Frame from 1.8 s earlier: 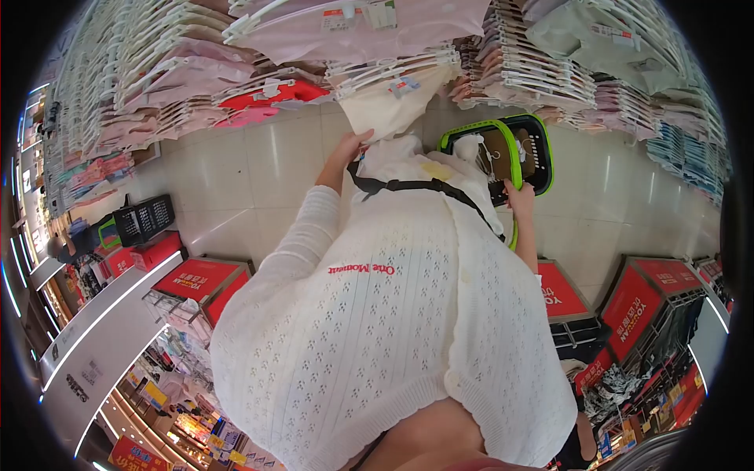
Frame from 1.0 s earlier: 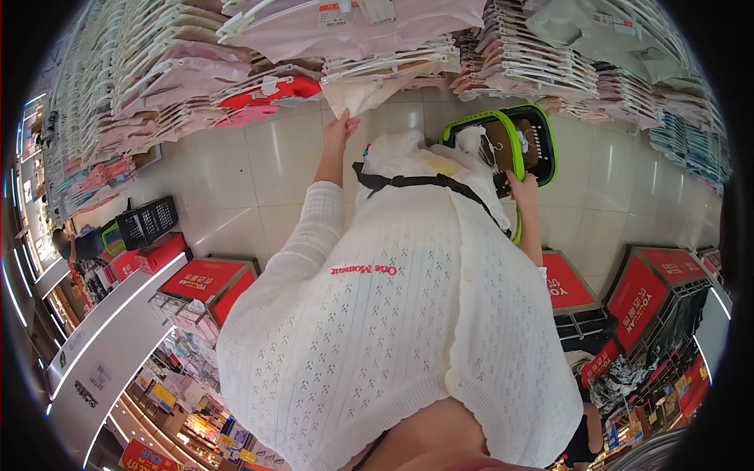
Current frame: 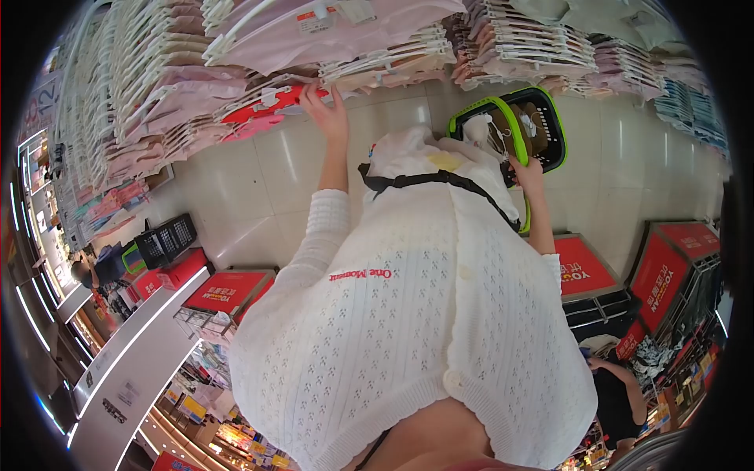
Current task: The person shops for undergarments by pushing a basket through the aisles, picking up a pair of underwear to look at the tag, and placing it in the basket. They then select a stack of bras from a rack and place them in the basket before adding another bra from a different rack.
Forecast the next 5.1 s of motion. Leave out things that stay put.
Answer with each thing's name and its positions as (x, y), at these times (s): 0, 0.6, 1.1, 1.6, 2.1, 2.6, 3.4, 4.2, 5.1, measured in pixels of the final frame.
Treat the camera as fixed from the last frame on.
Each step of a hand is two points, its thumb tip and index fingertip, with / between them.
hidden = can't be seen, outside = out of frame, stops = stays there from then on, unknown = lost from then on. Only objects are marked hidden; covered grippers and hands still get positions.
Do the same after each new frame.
cream underwear on white hanger: (389, 71) (408, 64) (410, 64) (425, 96) (345, 39) (343, 23) (342, 15) (342, 25) (348, 24)
left hand: (335, 87)/(319, 81) (359, 89)/(347, 84) (356, 91)/(352, 89) (337, 79)/(340, 74) (226, 47)/(234, 39) (220, 32)/(224, 23) (323, 32)/(298, 21) (373, 53)/(336, 27) (360, 49)/(339, 19)

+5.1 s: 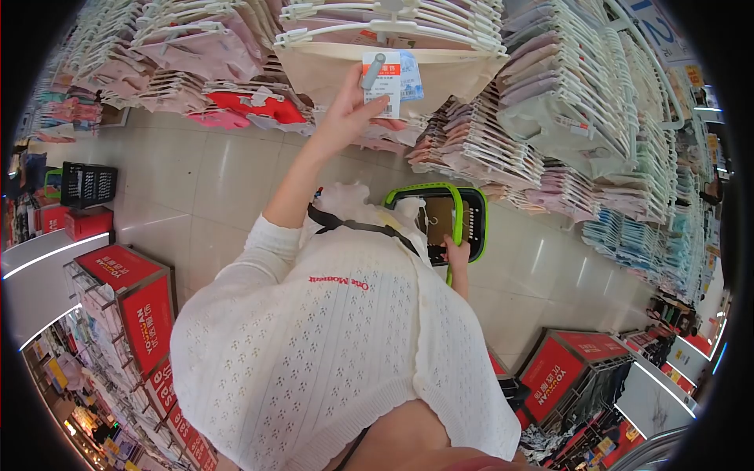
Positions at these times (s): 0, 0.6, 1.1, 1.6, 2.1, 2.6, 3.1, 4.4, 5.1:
black shopping basket with green handle: (443, 224) (445, 222) (446, 222) (446, 221) (447, 222) (449, 222) (468, 229) (471, 266) (455, 240)
cream underwear on white hanger: (389, 75) (394, 72) (398, 69) (387, 74) (393, 60) (415, 67) (487, 197) (447, 249) (439, 243)
left hand: (388, 98)/(385, 68) (386, 96)/(387, 69) (387, 91)/(386, 62) (375, 120)/(369, 126) (351, 34)/(383, 20) (382, 82)/(431, 47) (458, 203)/(500, 173) (440, 241)/(444, 245) (421, 234)/(430, 241)
right hand: (446, 236)/(444, 244) (447, 235)/(445, 244) (448, 235)/(446, 243) (449, 234)/(447, 243) (448, 234)/(445, 245) (437, 240)/(434, 250) (420, 245)/(424, 243) (395, 254)/(396, 253) (367, 246)/(365, 244)

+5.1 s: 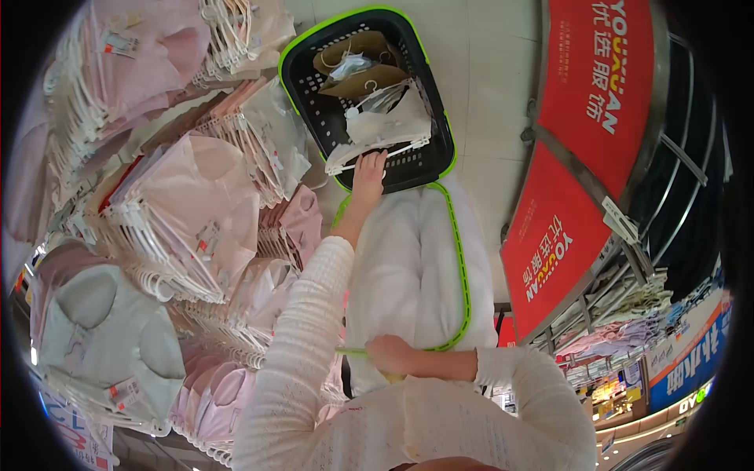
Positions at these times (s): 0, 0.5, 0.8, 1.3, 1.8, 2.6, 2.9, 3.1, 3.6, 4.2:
black shopping basket with green handle: (368, 101) (365, 110) (360, 102) (320, 91) (274, 168) (245, 253) (226, 207) (201, 143) outside hidden
cream underwear on white hanger: (382, 137) (383, 129) (378, 114) (382, 23) stops
left hand: (379, 173)/(385, 152) (386, 154)/(382, 141) (359, 140)/(356, 132) (361, 313)/(353, 303) (322, 325)/(322, 311) (257, 289)/(264, 290) (245, 251)/(252, 255) (234, 226)/(244, 232) (244, 82)/(253, 110) (200, 57)/(214, 83)
right hand: (377, 362)/(378, 357) (366, 364)/(369, 358) (359, 362)/(366, 355) (354, 351)/(363, 332) (324, 359)/(349, 358) (275, 328)/(304, 326) (263, 304)/(299, 302) (258, 277)/(303, 271) (287, 133)/(348, 107) outside

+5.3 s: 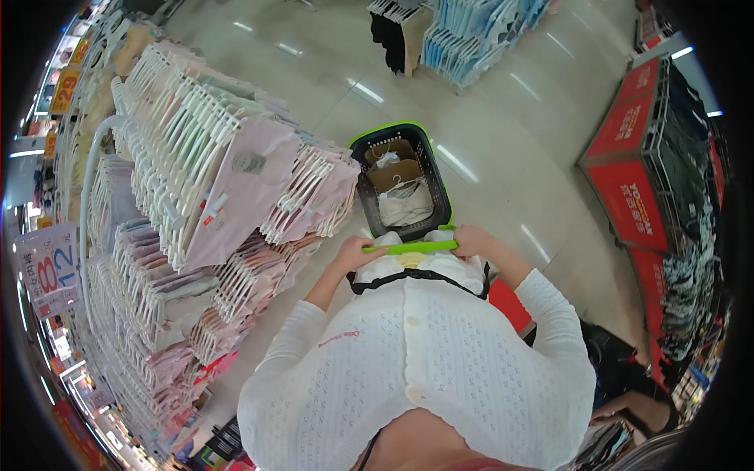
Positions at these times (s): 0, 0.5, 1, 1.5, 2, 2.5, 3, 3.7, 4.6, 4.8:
black shopping basket with green handle: (401, 184) (406, 137) (386, 106) (353, 80) (336, 60) (313, 36) (291, 24) (269, 39) (214, 54) (207, 57)
left hand: (385, 252)/(370, 253) (419, 220)/(404, 232) (428, 176)/(413, 189) (388, 117)/(376, 130) (359, 91)/(351, 104) (339, 54)/(329, 68) (307, 37)/(301, 53) (290, 32)/(287, 44) (252, 41)/(262, 51) (239, 34)/(253, 41)
right hand: (453, 254)/(461, 253) (479, 188)/(480, 184) (475, 141)/(474, 140) (441, 95)/(441, 97) (407, 66)/(408, 65) (377, 32)/(398, 30) (334, 18)/(346, 19) (331, 30)/(331, 34) (255, 21)/(255, 23) (241, 22)/(242, 24)

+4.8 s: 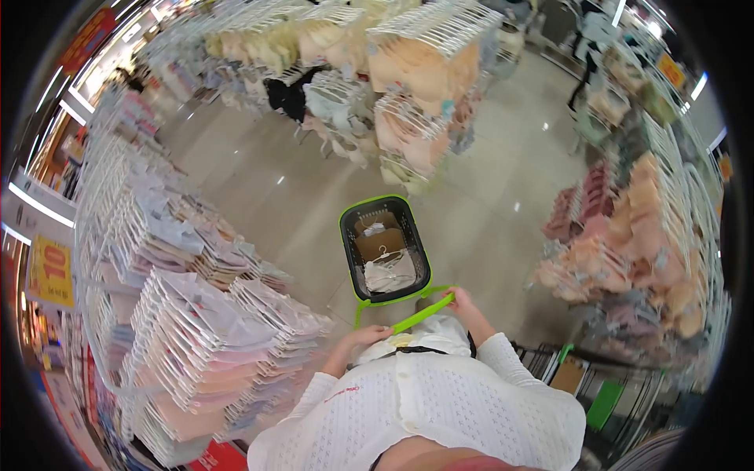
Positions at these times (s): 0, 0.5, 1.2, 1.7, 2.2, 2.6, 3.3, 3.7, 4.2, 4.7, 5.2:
black shopping basket with green handle: (384, 250) (362, 229) (312, 186) (285, 176) (269, 156) (259, 148) (232, 141) (218, 139) (210, 130) stops
left hand: (392, 330)/(388, 338) (399, 289)/(396, 302) (357, 224)/(355, 237) (325, 191)/(326, 206) (292, 170)/(290, 187) (283, 157)/(282, 176) (248, 142)/(251, 160) (240, 138)/(241, 155) (232, 140)/(230, 147) (222, 139)/(221, 146) (202, 147)/(199, 148)
right hand: (447, 289)/(446, 290) (430, 235)/(426, 239) (392, 178)/(388, 184) (358, 155)/(358, 160) (326, 139)/(328, 146) (310, 129)/(313, 135) (272, 114)/(274, 121) (269, 114)/(270, 117) (254, 110)/(258, 115) (248, 114)/(251, 116) (241, 115)/(242, 119)

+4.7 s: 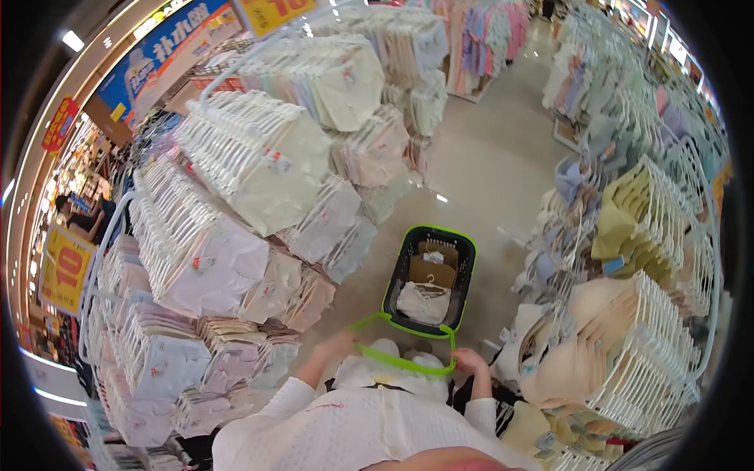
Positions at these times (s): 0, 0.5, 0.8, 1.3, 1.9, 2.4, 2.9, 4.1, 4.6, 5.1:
black shopping basket with green handle: (430, 280) (433, 275) (429, 274) (421, 285) (420, 307) (418, 313) (421, 312) (418, 319) stops
left hand: (361, 356)/(359, 346) (366, 296)/(367, 286) (373, 281)/(373, 277) (380, 287)/(378, 285) (387, 290)/(382, 286) (387, 290)/(383, 289) (395, 296)/(385, 285) (386, 297)/(378, 284) (392, 291)/(386, 276) (394, 292)/(388, 284)
right hand: (451, 353)/(449, 355) (467, 320)/(459, 322) (474, 300)/(464, 305) (462, 286)/(464, 290) (456, 277)/(467, 270) (462, 287)/(468, 270) (462, 289)/(472, 273) (456, 292)/(470, 280) (460, 302)/(476, 290) (429, 292)/(439, 269)

